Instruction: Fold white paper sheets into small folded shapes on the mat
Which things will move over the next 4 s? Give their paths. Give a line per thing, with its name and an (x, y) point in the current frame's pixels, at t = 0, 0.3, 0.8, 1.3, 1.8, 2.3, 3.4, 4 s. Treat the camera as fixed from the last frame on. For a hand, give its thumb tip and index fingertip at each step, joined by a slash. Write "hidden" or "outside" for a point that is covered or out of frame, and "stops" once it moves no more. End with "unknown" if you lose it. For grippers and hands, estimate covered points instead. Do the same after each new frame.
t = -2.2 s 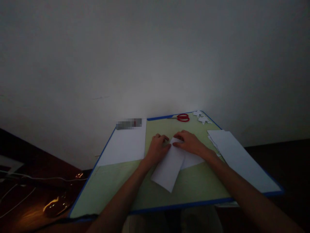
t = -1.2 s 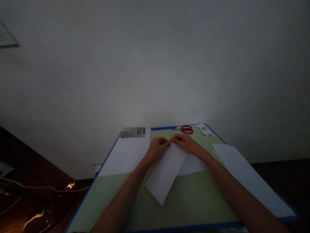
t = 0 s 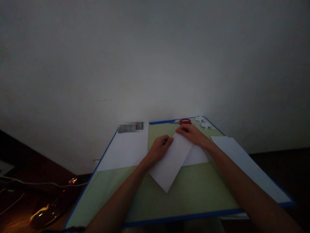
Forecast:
folded white paper sheet: (179, 157) (179, 155) (182, 154) (184, 150) (186, 146) (188, 142) (179, 141) (178, 143)
left hand: (173, 138)/(171, 146) (174, 140)/(168, 145) (174, 142)/(171, 146) (173, 141)/(169, 146) (172, 143)/(166, 147) (169, 144)/(162, 144) (156, 128)/(155, 131) (159, 128)/(159, 130)
right hand: (176, 130)/(177, 134) (177, 131)/(177, 134) (179, 129)/(181, 133) (181, 127)/(182, 132) (185, 124)/(186, 128) (189, 121)/(189, 126) (168, 126)/(166, 124) (162, 128)/(163, 130)

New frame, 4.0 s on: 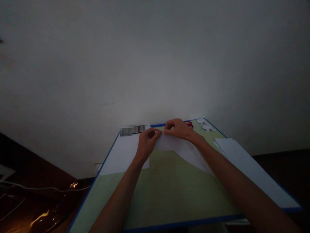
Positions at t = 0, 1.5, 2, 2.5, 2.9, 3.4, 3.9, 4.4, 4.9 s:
folded white paper sheet: (181, 146) (175, 141) (173, 140) (181, 152) (181, 155) (182, 155) (176, 150) (178, 154) (178, 154)
left hand: (161, 131)/(161, 133) (158, 131)/(155, 133) (158, 128)/(158, 129) (173, 142)/(173, 135) (172, 141)/(170, 132) (170, 136)/(172, 129) (166, 139)/(166, 135) (170, 141)/(171, 140) (170, 140)/(171, 140)
right hand: (164, 131)/(165, 133) (173, 150)/(172, 125) (171, 149)/(169, 127) (171, 143)/(168, 130) (170, 147)/(166, 132) (170, 142)/(166, 131) (177, 131)/(175, 134) (189, 123)/(187, 127) (186, 124)/(183, 127)

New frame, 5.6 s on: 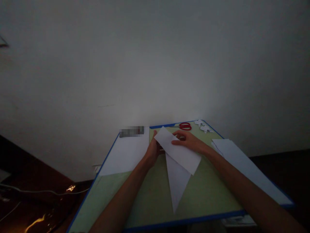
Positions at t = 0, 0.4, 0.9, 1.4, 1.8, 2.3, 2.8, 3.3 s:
folded white paper sheet: (178, 163) (179, 166) (180, 161) (176, 156) (175, 156) (176, 160) (174, 158) (173, 158)
left hand: (160, 131)/(169, 138) (160, 131)/(164, 135) (173, 141)/(172, 139) (168, 143)/(163, 139) (165, 142)/(161, 138) (175, 153)/(175, 150) (183, 165)/(187, 152) (191, 164)/(188, 152)
right hand: (172, 143)/(171, 138) (173, 141)/(171, 141) (176, 137)/(173, 137) (176, 133)/(173, 138) (175, 140)/(171, 140) (173, 139)/(171, 142) (175, 135)/(174, 140) (174, 135)/(173, 141)

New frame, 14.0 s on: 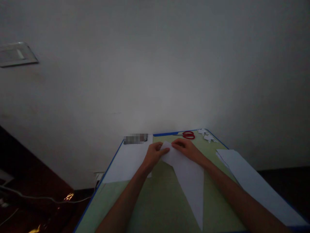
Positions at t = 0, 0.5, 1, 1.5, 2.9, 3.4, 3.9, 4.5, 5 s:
folded white paper sheet: (186, 173) (191, 176) (191, 178) (188, 177) (178, 175) (178, 178) (180, 172) (187, 162) (188, 156)
left hand: (171, 148)/(168, 147) (169, 146)/(171, 150) (171, 148)/(171, 150) (167, 145)/(167, 147) (170, 153)/(169, 155) (170, 153)/(170, 155) (170, 154)/(170, 156) (171, 156)/(172, 158) (168, 156)/(168, 158)
right hand: (172, 146)/(171, 146) (172, 147)/(173, 149) (172, 148)/(173, 150) (174, 150)/(174, 151) (174, 148)/(171, 145) (171, 149)/(171, 151) (175, 144)/(175, 147) (185, 137)/(185, 139) (190, 134)/(189, 136)

